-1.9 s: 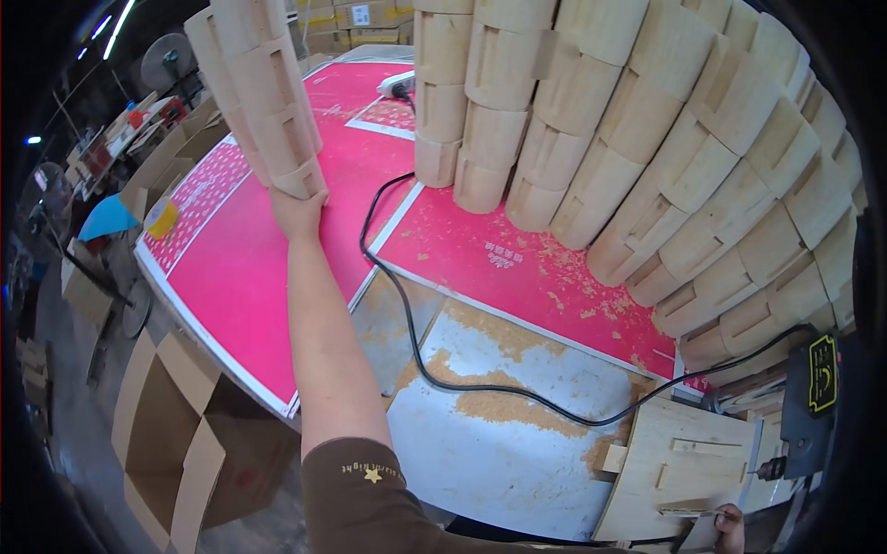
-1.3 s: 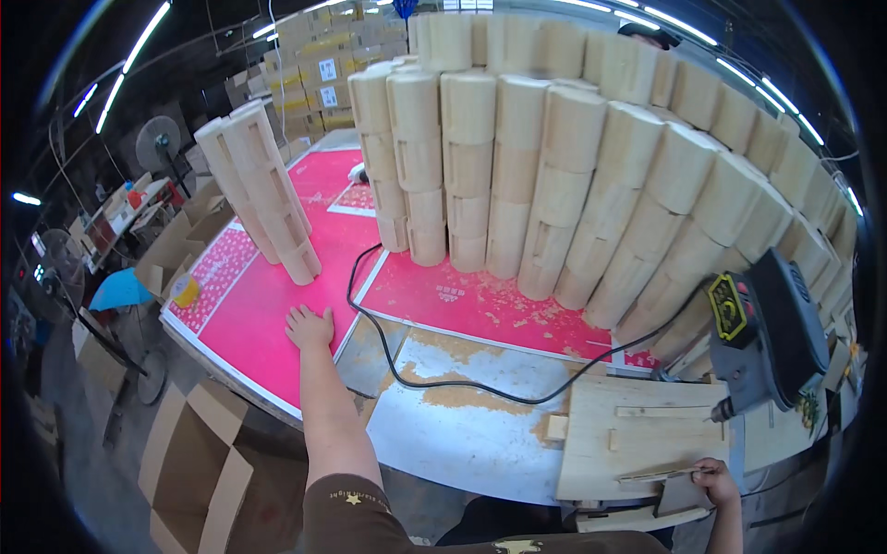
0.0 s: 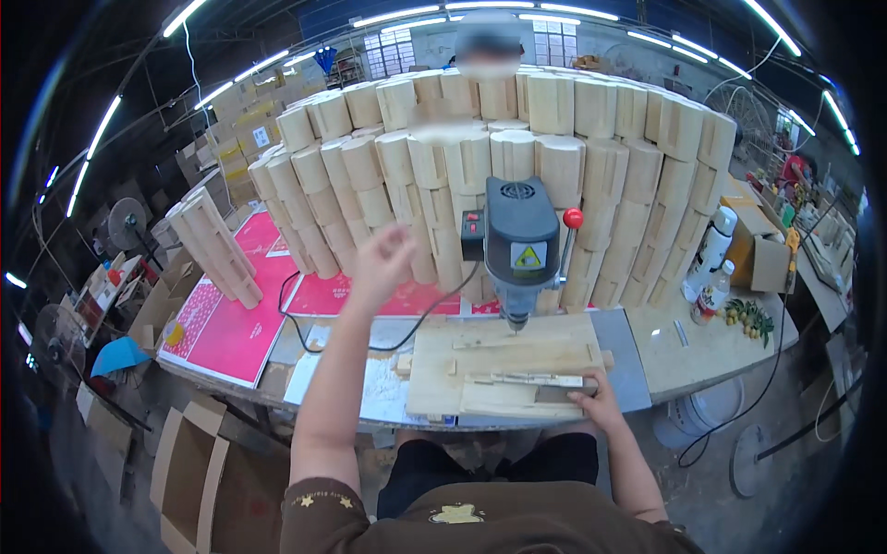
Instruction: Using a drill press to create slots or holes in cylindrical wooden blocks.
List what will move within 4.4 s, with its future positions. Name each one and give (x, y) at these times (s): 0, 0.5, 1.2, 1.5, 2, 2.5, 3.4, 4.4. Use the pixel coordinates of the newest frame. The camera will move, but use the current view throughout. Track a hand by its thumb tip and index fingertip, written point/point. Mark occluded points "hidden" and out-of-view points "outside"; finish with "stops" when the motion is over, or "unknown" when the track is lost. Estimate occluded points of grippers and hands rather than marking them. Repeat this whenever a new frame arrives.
slotted cylindrical wooden block: (398, 104) (400, 103) (349, 81) (448, 325) (463, 384) (501, 370) (499, 347) (496, 349)
wooden sliding jig: (529, 395) (531, 409) (524, 412) (523, 414) (539, 394) (548, 387) (536, 360) (531, 360)
drill press feed lever with red knob: (571, 231) (571, 231) (571, 231) (571, 231) hidden hidden hidden (573, 313)
left hand: (413, 244)/(406, 231) (406, 113)/(360, 102) (373, 110)/(322, 85) (417, 381)/(415, 326) (444, 416)/(451, 369) (502, 403)/(470, 354) (482, 389)/(477, 368) (475, 384)/(474, 367)
right hand: (569, 398)/(577, 377) (568, 409)/(578, 392) (563, 413)/(570, 396) (564, 406)/(569, 386) (569, 385)/(572, 367) (569, 386)/(574, 366) (586, 305)/(591, 291) (569, 329)/(567, 327)

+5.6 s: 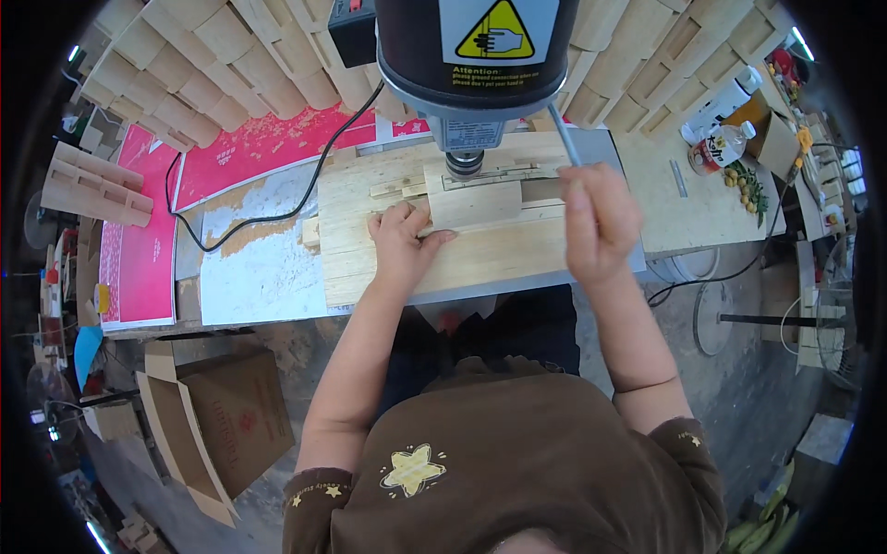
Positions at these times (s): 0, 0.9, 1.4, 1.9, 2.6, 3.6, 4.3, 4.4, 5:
slotted cylindrical wooden block: (473, 193) (470, 192) (469, 191) (470, 190) (401, 273) (466, 222) (446, 192) stops
wooden sliding jig: (521, 194) (520, 193) (519, 192) (520, 189) (514, 253) (515, 228) (496, 194) stops
drill press feed lever with red knob: (571, 152) (571, 5) (571, 5) (571, 5) (571, 5) (571, 5) outside (603, 5) (556, 174)
left hand: (447, 238)/(436, 217) (447, 237)/(437, 210) (446, 236)/(437, 213) (454, 229)/(442, 203) (368, 254)/(371, 280) (453, 279)/(423, 230) (419, 242)/(406, 212) stops
right hand: (566, 189)/(564, 179) (537, 116)/(533, 108) (527, 130)/(531, 130) (561, 200)/(572, 153) (572, 239)/(574, 216) (559, 219)/(567, 198) (610, 13)/(605, 1) outside (546, 187)/(544, 177)

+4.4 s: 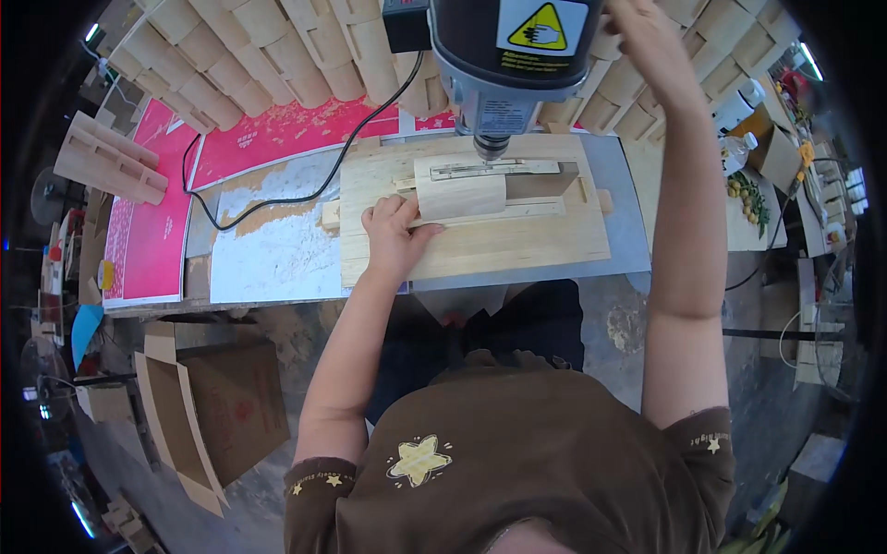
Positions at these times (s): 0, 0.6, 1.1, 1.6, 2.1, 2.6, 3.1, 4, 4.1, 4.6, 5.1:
slotted cylindrical wooden block: (460, 187) (454, 190) (482, 184) (480, 185) (477, 186) (479, 184) (359, 279) (482, 201) (474, 185) (455, 190) (455, 191)
wooden sliding jig: (506, 191) (501, 192) (526, 187) (526, 189) (525, 189) (524, 189) (492, 260) (523, 205) (517, 188) (501, 192) (502, 192)
drill press feed lever with red knob: (608, 17) (564, 166) (579, 24) (578, 135) (586, 112) (600, 50) (608, 3) (608, 3) (608, 3) (602, 4) (582, 147)
left hand: (433, 233)/(423, 202) (432, 232)/(423, 206) (459, 225)/(448, 198) (458, 229)/(447, 198) (457, 230)/(444, 201) (461, 224)/(449, 198) (322, 263)/(327, 283) (460, 256)/(438, 213) (453, 239)/(432, 200) (432, 236)/(422, 205) (433, 234)/(422, 210)
right hand: (605, 9)/(600, 2) (555, 178)/(554, 168) outside/(591, 7) (575, 155)/(579, 166) (583, 102)/(588, 105) (549, 167)/(547, 146) (551, 254)/(545, 231) (556, 203)/(553, 177) (547, 187)/(542, 161) (619, 5)/outside (572, 169)/(571, 165)

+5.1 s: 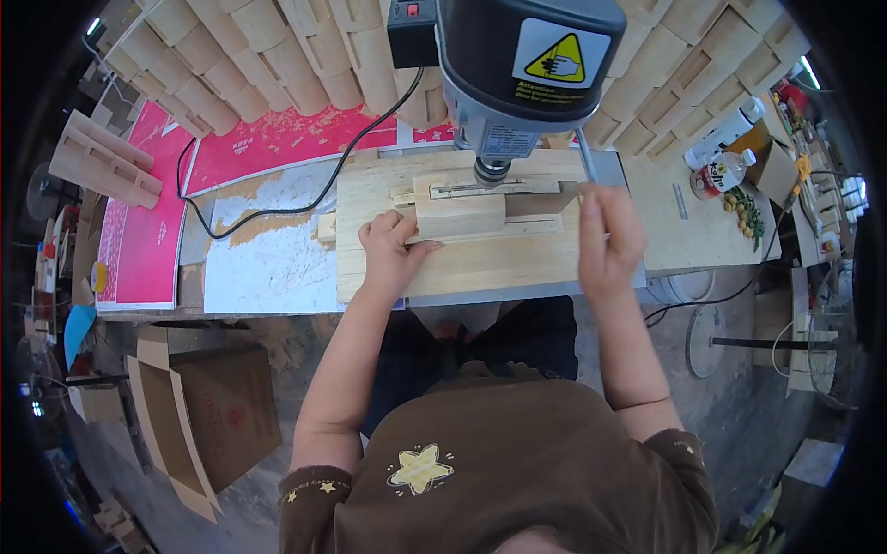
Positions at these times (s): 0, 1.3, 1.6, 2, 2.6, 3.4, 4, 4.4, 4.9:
slotted cylindrical wooden block: (459, 205) (500, 201) (502, 198) (490, 200) (256, 247) (188, 256) (153, 226) stops
wooden sliding jig: (506, 208) (541, 209) (543, 209) (534, 204) (508, 290) (515, 256) (521, 260) (518, 243) (537, 262)
drill press feed lever with red knob: (590, 169) (577, 173) (618, 146) (605, 38) stops
left hand: (435, 248)/(425, 223) (470, 243)/(459, 209) (471, 245)/(458, 210) (477, 240)/(459, 208) (255, 263)/(237, 244) (207, 258)/(180, 261) (166, 222)/(146, 239) (232, 197)/(179, 187) (312, 174)/(188, 102)
right hand: (580, 193)/(579, 188) (569, 198)/(560, 183) (624, 136)/(613, 140) (584, 101)/(579, 77) (596, 276)/(595, 257) (600, 262)/(601, 246) (609, 281)/(611, 264) (611, 251)/(613, 212) unknown

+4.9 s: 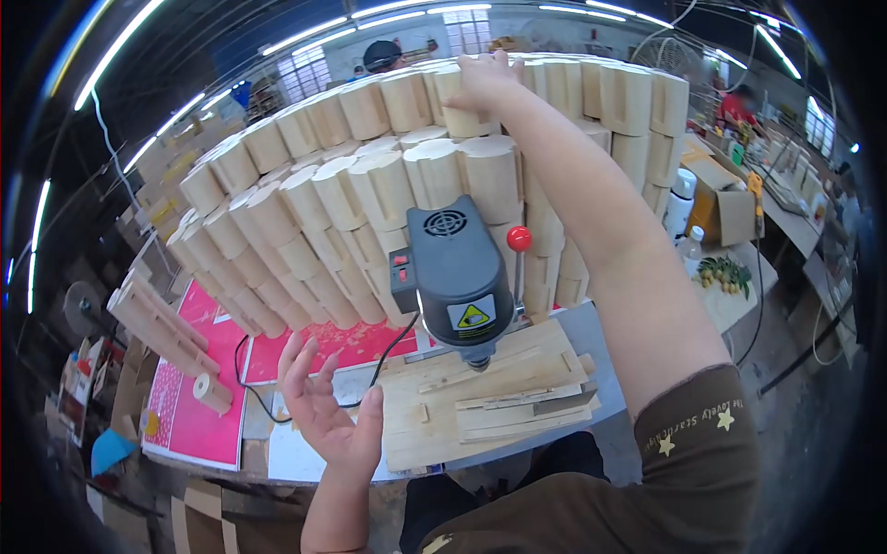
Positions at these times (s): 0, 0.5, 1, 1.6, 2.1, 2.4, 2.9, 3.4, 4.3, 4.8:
slotted cylindrical wooden block: (467, 104) (468, 101) (432, 180) (398, 423) (452, 427) (486, 409) (492, 379) (477, 383) (471, 383) (484, 379)
wooden sliding jig: (527, 410) (527, 410) (527, 410) (523, 410) (531, 410) (521, 406) (525, 376) (512, 378) (508, 377) (520, 372)
drill press feed lever with red knob: (518, 251) (518, 251) (518, 251) (518, 251) (518, 251) (518, 251) (518, 251) (518, 251) (537, 338) (530, 257)
left hand: (370, 385)/(299, 345) (356, 337)/(294, 291) (377, 262)/(353, 220) (370, 428)/(350, 404) (433, 415)/(419, 403) (473, 424)/(453, 401) (481, 427)/(454, 399) (457, 421)/(446, 397) (454, 417)/(448, 399) (466, 417)/(457, 394)
right hand: (452, 101)/(458, 62) (429, 89)/(458, 52) (447, 182)/(495, 59) (563, 392)/(567, 344) (567, 394)/(558, 377) (550, 394)/(543, 375) (549, 375)/(569, 347) (544, 378)/(555, 349) (536, 363)/(533, 350) (519, 241)/(528, 243)

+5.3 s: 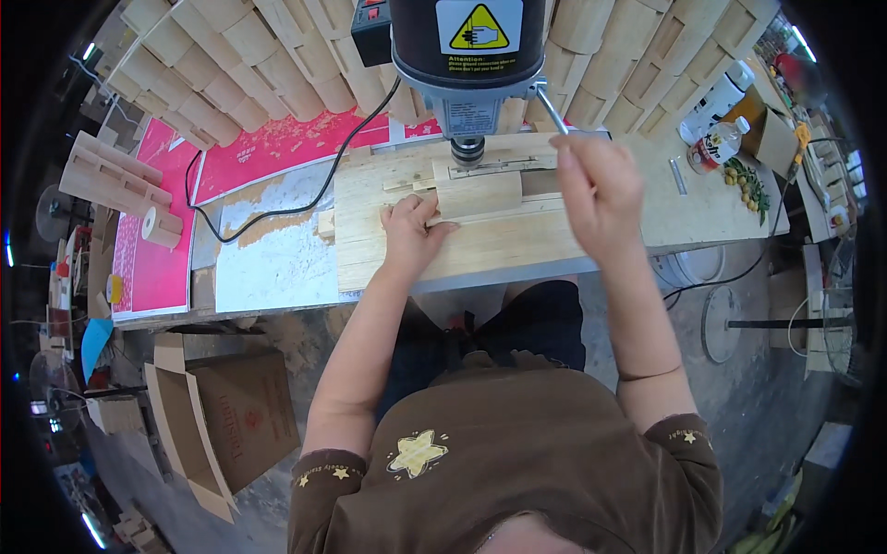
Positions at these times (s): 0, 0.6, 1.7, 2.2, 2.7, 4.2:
slotted cylindrical wooden block: (478, 187) (481, 186) (348, 297) (402, 273) (444, 258) (453, 191)
wooden sliding jig: (524, 187) (527, 187) (508, 272) (497, 267) (499, 252) (497, 192)
drill press feed lever with red knob: (559, 125) (559, 31) hidden hidden hidden (575, 107)
left hand: (451, 228)/(445, 202) (456, 227)/(447, 201) (330, 329)/(321, 303) (369, 256)/(369, 280) (411, 239)/(416, 259) (428, 235)/(420, 204)
right hand: (558, 150)/(559, 144) outside/(566, 2) (567, 260)/(566, 237) (546, 250)/(546, 228) (537, 242)/(536, 218) (574, 122)/(577, 122)

